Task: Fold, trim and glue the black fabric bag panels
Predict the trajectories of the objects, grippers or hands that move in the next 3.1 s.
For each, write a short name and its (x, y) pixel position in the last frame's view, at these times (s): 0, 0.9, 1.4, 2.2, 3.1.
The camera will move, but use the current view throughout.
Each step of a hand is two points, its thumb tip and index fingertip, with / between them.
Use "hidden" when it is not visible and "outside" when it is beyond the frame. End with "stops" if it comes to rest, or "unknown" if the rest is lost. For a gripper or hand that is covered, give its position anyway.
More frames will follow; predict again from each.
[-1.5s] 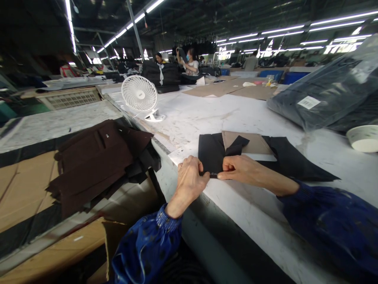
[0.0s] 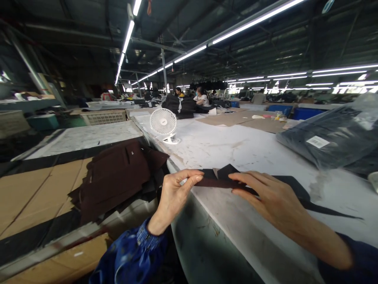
black fabric panel with tan patch: (248, 181) (254, 182) (260, 182) (261, 200) (259, 201)
left hand: (202, 174)/(204, 175) (170, 173)/(160, 154) (213, 201)/(217, 182) (224, 224)/(233, 225) (220, 219)/(229, 217)

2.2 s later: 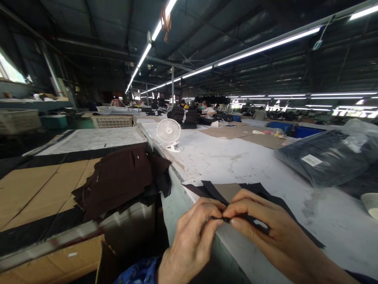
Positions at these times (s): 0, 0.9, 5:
left hand: (217, 221)/(224, 221) (214, 218)/(222, 215) (115, 277)/(114, 256)

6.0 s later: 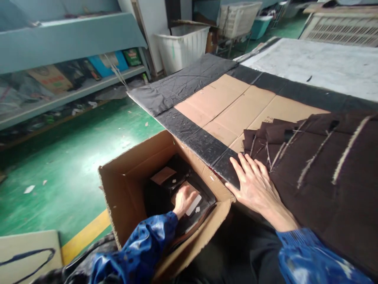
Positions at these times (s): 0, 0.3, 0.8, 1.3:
left hand: (195, 194)/(193, 190) (177, 184)/(174, 178) (178, 194)/(176, 187) (183, 195)/(177, 193)

